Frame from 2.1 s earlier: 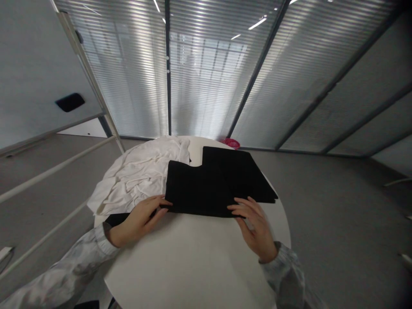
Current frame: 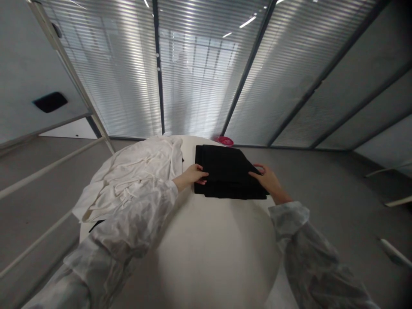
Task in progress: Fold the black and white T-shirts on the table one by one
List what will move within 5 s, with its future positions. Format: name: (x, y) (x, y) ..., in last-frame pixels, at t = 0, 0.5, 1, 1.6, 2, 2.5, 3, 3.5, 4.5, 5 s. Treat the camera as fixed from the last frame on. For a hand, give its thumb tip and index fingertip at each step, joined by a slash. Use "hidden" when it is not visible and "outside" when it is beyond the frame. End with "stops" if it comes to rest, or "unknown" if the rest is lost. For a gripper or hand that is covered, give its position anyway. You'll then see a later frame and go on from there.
left hand: (211, 174)/(205, 168) (225, 186)/(225, 175) (215, 196)/(213, 181) (213, 193)/(212, 182) (213, 193)/(212, 183) (213, 194)/(213, 183) (208, 193)/(209, 186) (205, 194)/(208, 185) (205, 194)/(207, 185) (209, 197)/(213, 183)
right hand: (248, 171)/(252, 166) (230, 171)/(229, 161) (231, 165)/(237, 157) (209, 157)/(209, 149) (237, 162)/(238, 155) (249, 189)/(250, 178) (236, 179)/(241, 172) (251, 180)/(252, 182) (256, 178)/(256, 184) (252, 180)/(255, 182)

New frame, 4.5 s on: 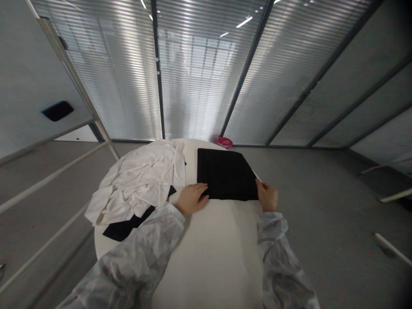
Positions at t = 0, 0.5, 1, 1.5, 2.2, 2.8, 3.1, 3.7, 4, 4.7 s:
folded black T-shirt: (230, 176) (228, 176) (226, 177) (223, 182) stops
white T-shirt: (140, 179) (140, 179) (140, 179) (140, 179) (140, 179) (141, 177) (146, 178) (163, 181) (163, 180) (177, 190)
left hand: (208, 196)/(210, 188) (212, 200)/(215, 187) (215, 193)/(214, 191) (217, 202)/(218, 188) (212, 193)/(207, 189) (161, 176)/(159, 174) (173, 176)/(171, 175) (195, 200)/(196, 192) (188, 200)/(188, 196) (201, 208)/(205, 203)
right hand: (255, 180)/(255, 185) (251, 182)/(254, 184) (253, 181)/(254, 183) (239, 179)/(242, 171) (225, 189)/(223, 177) (222, 190)/(221, 179) (221, 189)/(220, 178) (207, 202)/(206, 184) (205, 195)/(200, 185) (243, 169)/(245, 169)

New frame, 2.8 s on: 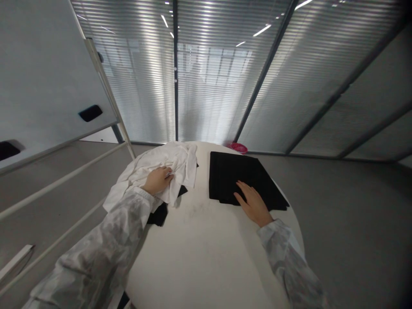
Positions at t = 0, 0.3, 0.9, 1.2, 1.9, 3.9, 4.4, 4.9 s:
white T-shirt: (155, 175) (160, 175) (175, 180) (176, 179) (189, 189) (198, 197) stops
left hand: (173, 175)/(172, 174) (185, 176)/(184, 175) (207, 202)/(209, 194) (200, 202)/(200, 197) (213, 209)/(218, 206) (144, 147)/(142, 148) (151, 151)/(144, 158) (142, 147)/(140, 149)
right hand: (236, 195)/(235, 183) (235, 194)/(235, 182) (219, 206)/(219, 186) (218, 198)/(213, 187) (261, 173)/(263, 173) (257, 158)/(256, 155) (252, 164)/(258, 166) (262, 158)/(267, 157)

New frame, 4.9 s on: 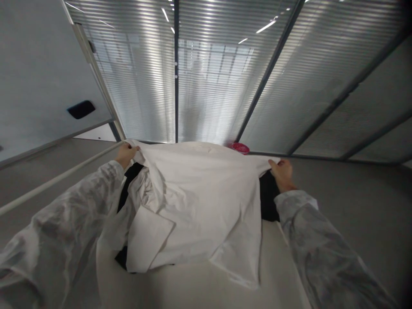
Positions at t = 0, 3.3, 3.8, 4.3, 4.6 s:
white T-shirt: (200, 205) (199, 224) stops
left hand: (138, 148)/(136, 149) (139, 159)/(133, 161) (139, 161)/(132, 166) (140, 148)/(140, 149) (159, 136)/(159, 136)
right hand: (269, 161)/(275, 160) (262, 167)/(268, 167) (269, 173)/(279, 169) (263, 173)/(272, 168) (263, 172)/(273, 166)

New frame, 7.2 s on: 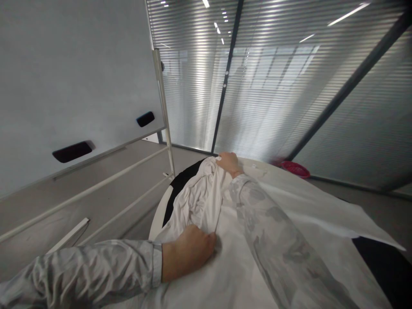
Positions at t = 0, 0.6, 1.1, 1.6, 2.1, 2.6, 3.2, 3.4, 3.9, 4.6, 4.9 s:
white T-shirt: (238, 249) (240, 249) (240, 249) (246, 265) (263, 296) (265, 297) (266, 306) (267, 304) (270, 307) (265, 299) (267, 304)
left hand: (210, 249)/(208, 247) (207, 249)/(207, 250) (207, 248)/(208, 249) (197, 249)/(196, 245) (185, 284)/(180, 279) (159, 306)/(159, 290) outside outside outside (223, 280)/(207, 267) outside/(205, 284)
right hand: (217, 161)/(218, 158) (222, 159)/(223, 158) (235, 145)/(234, 142) (245, 172)/(246, 168) (302, 255)/(299, 232) (271, 216)/(274, 206) (269, 184)/(272, 175) (270, 187)/(273, 178) (268, 195)/(274, 181) (272, 191)/(273, 177) (262, 201)/(266, 186)

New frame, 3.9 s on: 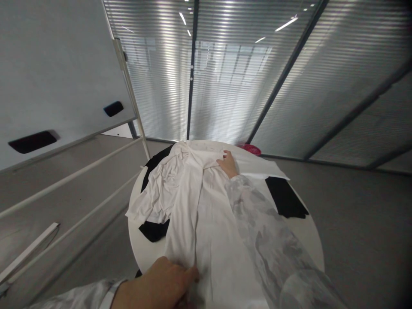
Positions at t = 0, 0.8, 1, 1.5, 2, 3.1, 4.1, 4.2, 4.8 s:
white T-shirt: (212, 217) (212, 216) (211, 216) (211, 217) (211, 220) (211, 216) (209, 209) (208, 209) (212, 212)
left hand: outside/(195, 286) (182, 206)/(174, 205) (184, 224)/(172, 215) (168, 264)/(157, 262) (152, 289)/(141, 293) (193, 223)/(195, 200) stops
right hand: (219, 160)/(223, 151) (221, 157)/(222, 148) (213, 163)/(216, 153) (196, 196)/(192, 181) (199, 208)/(196, 189) (211, 160)/(213, 155) (225, 147)/(225, 144) (223, 147)/(225, 145) (222, 160)/(226, 155)

